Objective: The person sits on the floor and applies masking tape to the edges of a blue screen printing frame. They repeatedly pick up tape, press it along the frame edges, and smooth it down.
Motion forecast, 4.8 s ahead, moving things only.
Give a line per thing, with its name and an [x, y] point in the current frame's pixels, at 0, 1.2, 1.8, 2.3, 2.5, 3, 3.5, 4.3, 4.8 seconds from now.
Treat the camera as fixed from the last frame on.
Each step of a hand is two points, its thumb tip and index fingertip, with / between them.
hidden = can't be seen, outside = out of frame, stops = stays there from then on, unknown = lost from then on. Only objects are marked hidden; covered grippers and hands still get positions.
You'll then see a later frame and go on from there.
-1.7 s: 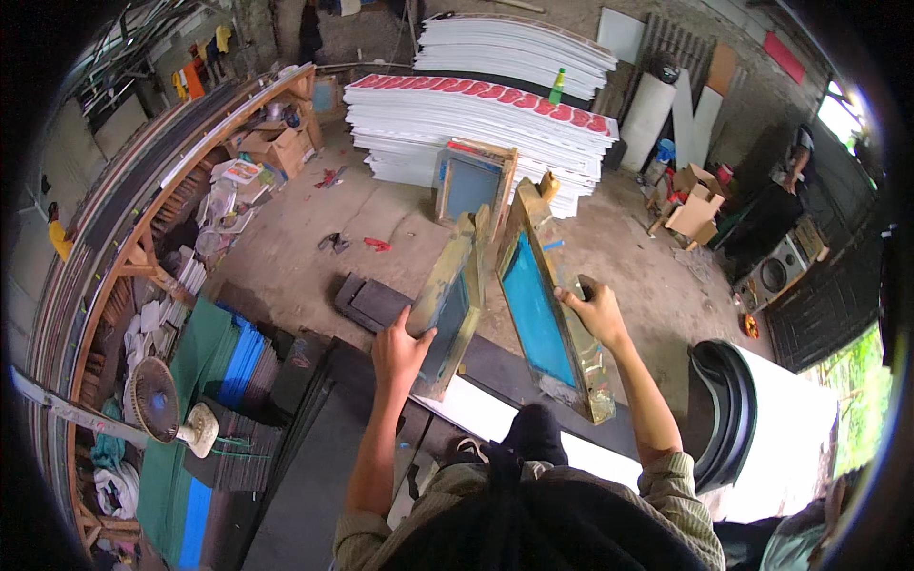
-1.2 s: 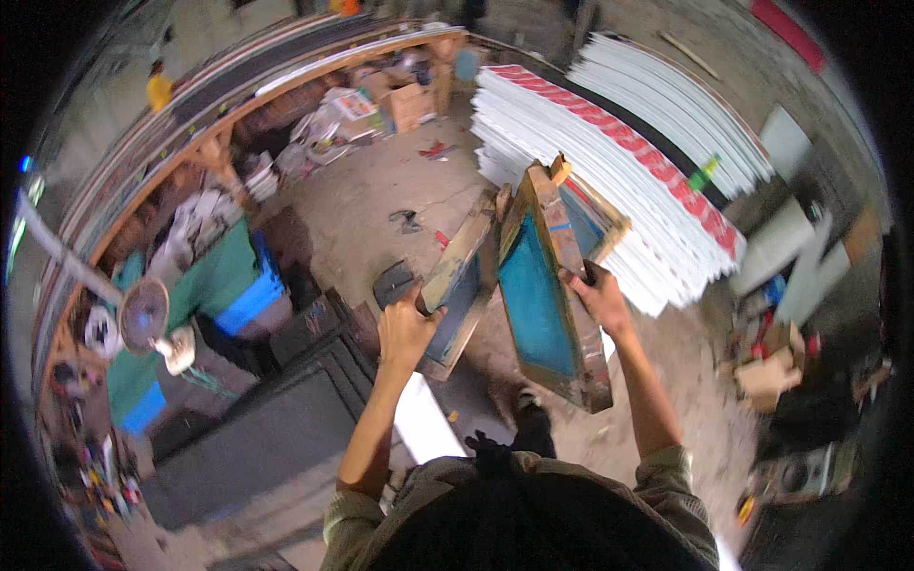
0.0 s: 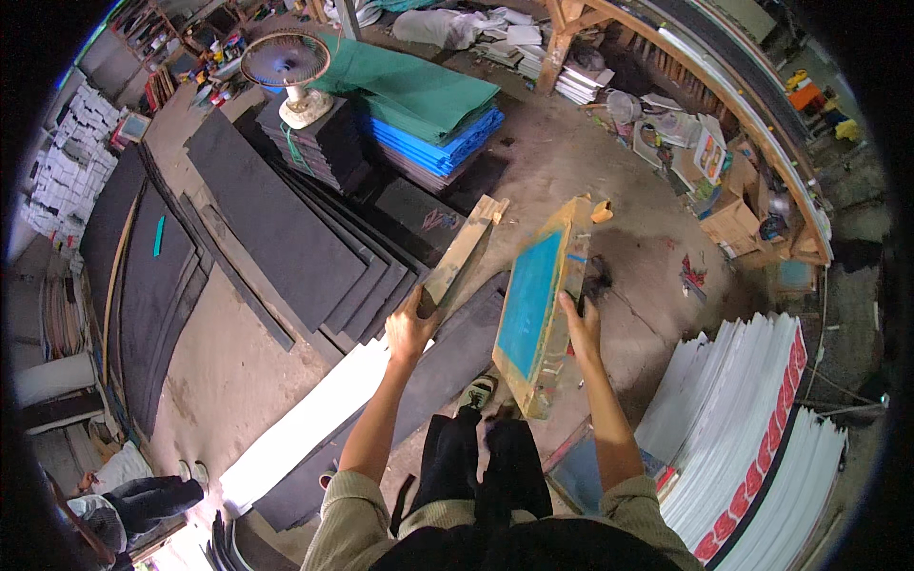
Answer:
wooden screen printing frame with bright blue mesh: [536, 304] [498, 257] [514, 268] [377, 395] [307, 463] [252, 515] [190, 516] [221, 483] [360, 462]
wooden screen printing frame with dark mesh: [463, 268] [442, 260] [451, 254] stops
left hand: [438, 313]/[419, 287] [419, 264]/[406, 243] [422, 295]/[415, 283] [360, 421]/[329, 387] [302, 491]/[269, 462] [245, 527]/[210, 514] [196, 556]/[178, 542] [209, 544]/[202, 531] [331, 506]/[314, 499]
right hand: [562, 294]/[564, 296] [492, 247]/[499, 246] [517, 262]/[522, 252] [374, 391]/[367, 373] [305, 464]/[301, 446] [241, 505]/[237, 496] [201, 506]/[183, 483] [262, 408]/[271, 377] [412, 423]/[426, 407]

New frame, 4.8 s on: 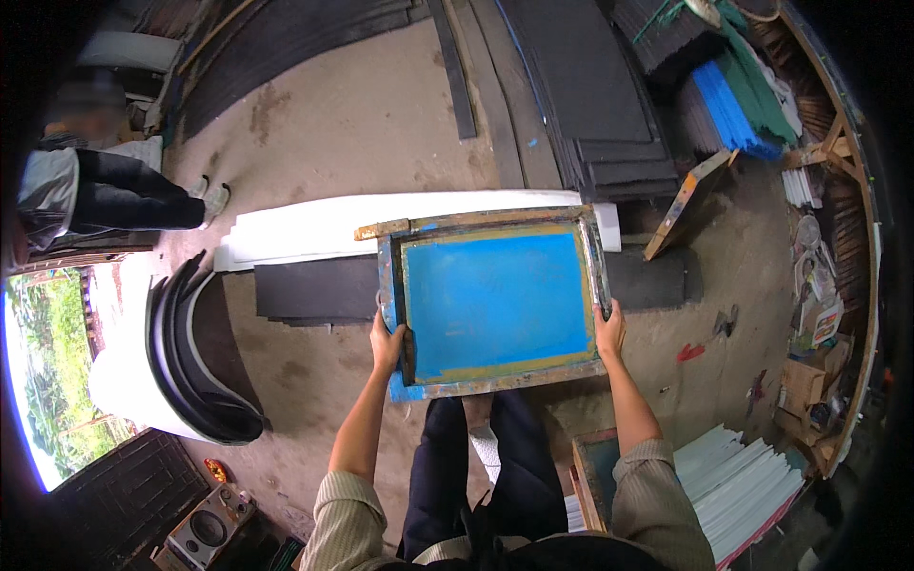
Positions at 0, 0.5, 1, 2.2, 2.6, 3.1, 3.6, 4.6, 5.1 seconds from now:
wooden screen printing frame with bright blue mesh: [496, 301] [498, 255] [489, 253] [483, 243] stops
roll of tape with red core: [387, 299] [387, 299] [387, 299] [378, 301] [422, 305] [432, 281] [407, 285] [422, 308] [424, 307]
left hand: [401, 328]/[381, 305] [431, 272]/[414, 254] [424, 266]/[406, 247] [387, 321]/[389, 312] [428, 335]/[430, 327] [445, 285]/[430, 269] [417, 280]/[400, 281] [433, 300]/[418, 300] [435, 299]/[421, 297]
right hand: [596, 302]/[612, 298] [573, 259]/[588, 255] [560, 253]/[573, 248] [422, 290]/[408, 268] [444, 291]/[443, 284] [518, 232]/[522, 228] [553, 233]/[555, 230] [558, 285]/[571, 286] [556, 287]/[570, 287]

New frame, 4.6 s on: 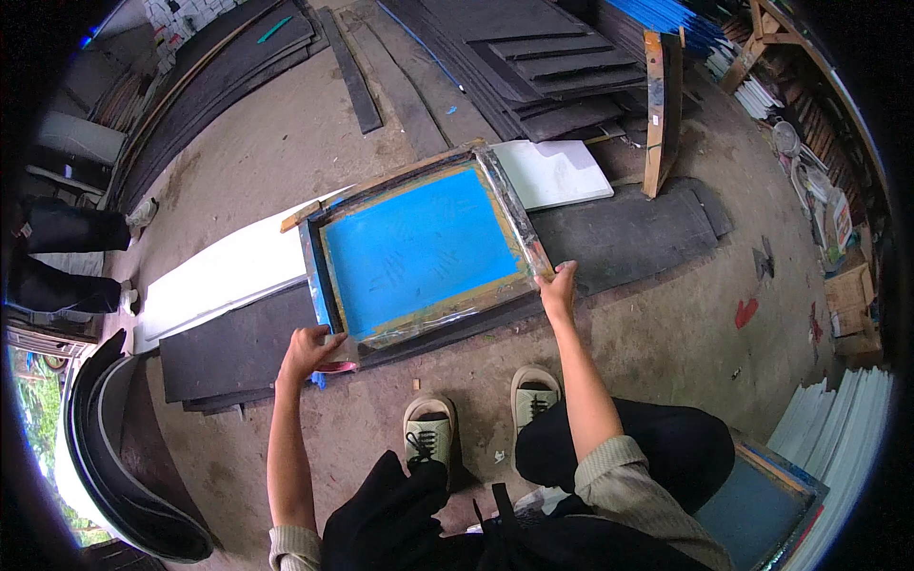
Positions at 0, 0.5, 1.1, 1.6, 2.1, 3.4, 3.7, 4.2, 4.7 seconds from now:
roll of tape with red core: [334, 354] [335, 350] [304, 371] [313, 359] [310, 365] [300, 359] [306, 365] [314, 363] [301, 372]
blue utility knife: [318, 378] [318, 378] [318, 378] [318, 378] [318, 378] [318, 378] [318, 378] [318, 378] [296, 345]
left hand: [342, 335]/[326, 342] [343, 331]/[328, 337] [320, 356]/[302, 354] [347, 346]/[318, 331] [340, 351]/[319, 358] [306, 334]/[274, 335] [279, 377]/[263, 368] [299, 355]/[302, 351] [299, 361]/[298, 368]
right hand: [540, 274]/[559, 266] [538, 275]/[559, 269] [535, 278]/[556, 282] [544, 274]/[563, 284] [547, 273]/[564, 287] [472, 232]/[484, 218] [342, 320]/[339, 314] [339, 335]/[323, 334] [320, 318]/[314, 322]

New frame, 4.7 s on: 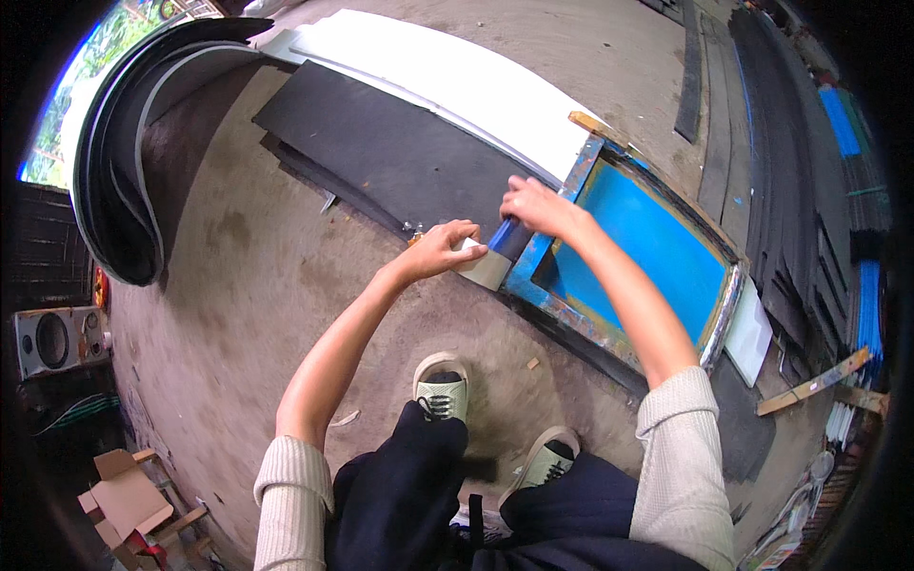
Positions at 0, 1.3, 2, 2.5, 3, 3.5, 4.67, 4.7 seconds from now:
roll of tape with red core: [466, 253] [480, 255] [480, 256] [480, 253] [480, 254] [486, 257] [454, 209] [454, 209]
blue utility knife: [503, 233] [553, 334] [509, 339] [495, 343] [505, 341] [487, 368] [485, 230] [485, 230]
left hand: [489, 250]/[467, 247] [495, 263]/[498, 242] [527, 276]/[509, 243] [518, 278]/[511, 245] [522, 276]/[511, 244] [518, 268]/[501, 236] [456, 244]/[457, 234] [456, 247]/[457, 239]
right hand: [522, 222]/[512, 218] [548, 292]/[554, 294] [520, 294]/[530, 296] [505, 302]/[520, 302] [517, 298]/[526, 303] [489, 338]/[503, 336] [515, 258]/[515, 243] [525, 266]/[522, 254]

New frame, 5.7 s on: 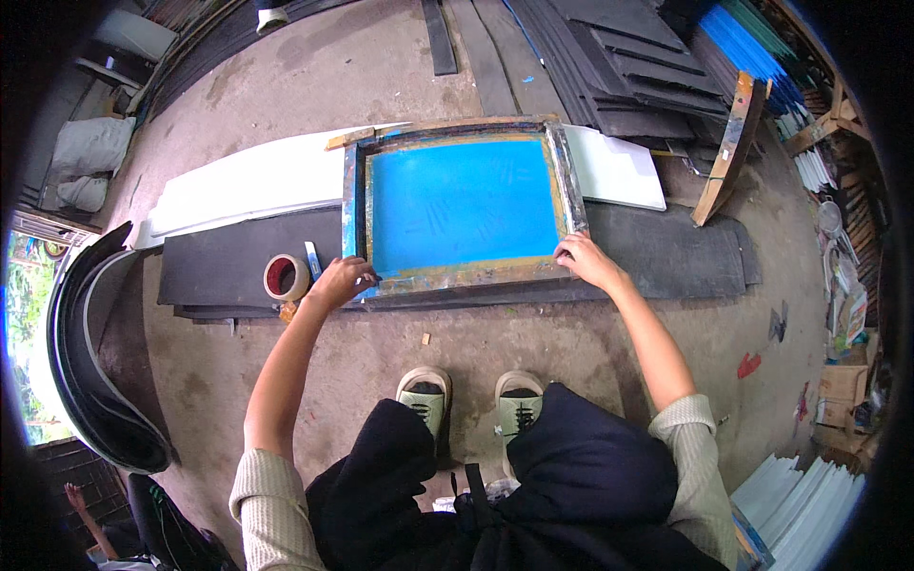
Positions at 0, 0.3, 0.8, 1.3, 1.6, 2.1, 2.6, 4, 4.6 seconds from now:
strip of clear tape: [466, 276] [464, 273] [465, 239] [472, 202] [466, 240] [470, 275] stops
left hand: [372, 283]/[371, 276] [369, 282]/[366, 279] [335, 255]/[322, 226] [333, 231]/[330, 221] [359, 251]/[353, 247] [370, 273]/[365, 267] [370, 278]/[367, 268] [373, 281]/[371, 268] [377, 282]/[367, 268]
right hand: [558, 261]/[559, 257] [561, 264]/[565, 259] [600, 228]/[597, 217] [614, 199]/[612, 183] [580, 229]/[580, 223] [570, 252]/[574, 248] [565, 258]/[569, 254] [568, 255]/[568, 253] [571, 254]/[566, 238]

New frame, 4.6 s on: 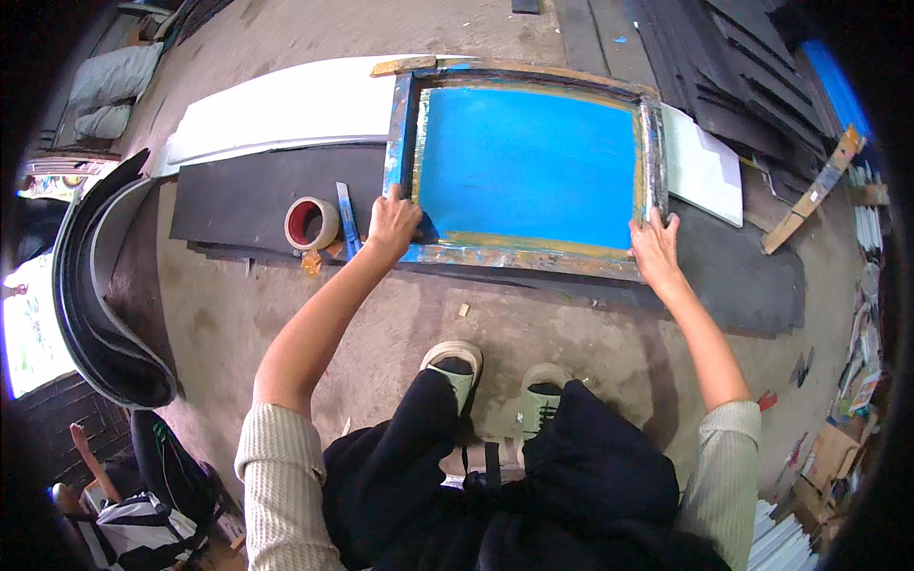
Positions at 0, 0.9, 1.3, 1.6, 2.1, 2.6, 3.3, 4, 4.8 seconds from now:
left hand: [415, 237]/[405, 220] [573, 257]/[605, 261] [591, 260]/[615, 269] [597, 269]/[621, 273] [601, 247]/[629, 259] [596, 263]/[617, 265] [557, 265]/[583, 250] [383, 215]/[378, 198] [388, 214]/[384, 196]
right hand: [636, 248]/[636, 229] [641, 233]/[660, 209] [640, 234]/[658, 209] [642, 232]/[658, 209] [641, 230]/[658, 209] [641, 231]/[657, 210] [639, 236]/[651, 213] [576, 265]/[589, 251] [406, 249]/[418, 246]

